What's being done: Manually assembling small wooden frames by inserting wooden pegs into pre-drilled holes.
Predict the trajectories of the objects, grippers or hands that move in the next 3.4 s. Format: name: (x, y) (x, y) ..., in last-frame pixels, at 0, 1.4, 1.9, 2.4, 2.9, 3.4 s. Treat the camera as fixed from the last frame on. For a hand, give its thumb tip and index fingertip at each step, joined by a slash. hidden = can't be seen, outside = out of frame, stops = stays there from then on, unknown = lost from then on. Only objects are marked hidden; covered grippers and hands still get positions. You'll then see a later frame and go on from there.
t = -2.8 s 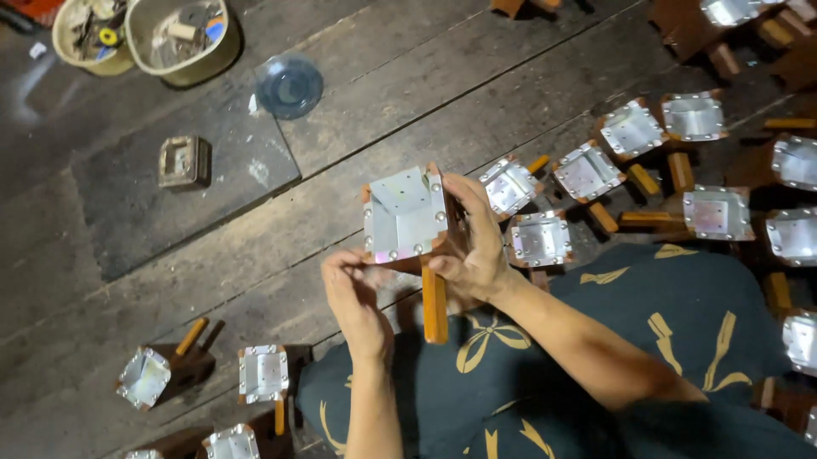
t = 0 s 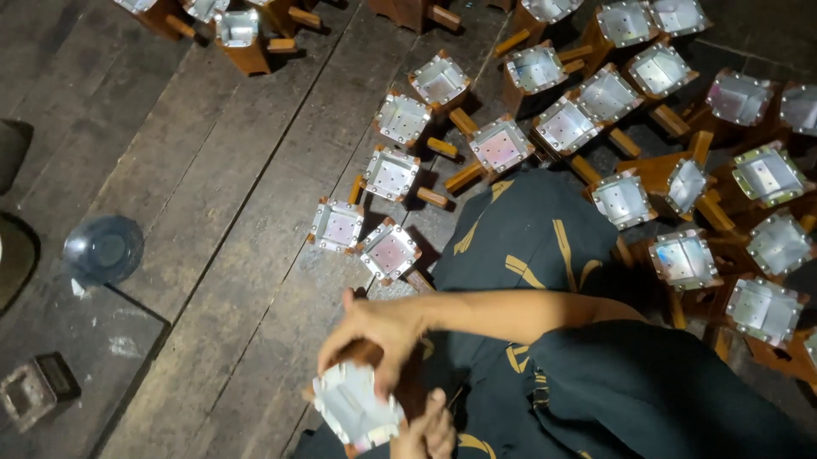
wooden box frame with metal top and peg handle: (359, 398) (278, 257) (330, 349) (329, 351) (291, 385) (310, 382)
left hand: (437, 390)/(421, 397) (345, 395)/(361, 379) (269, 449)/(302, 383) (362, 389)/(319, 347) (305, 421)/(288, 400) (345, 385)/(298, 389)
right hand: (384, 390)/(324, 368) (280, 208)/(266, 220) (373, 342)/(285, 297) (311, 285)/(304, 303) (285, 331)/(286, 341) (336, 386)/(312, 369)

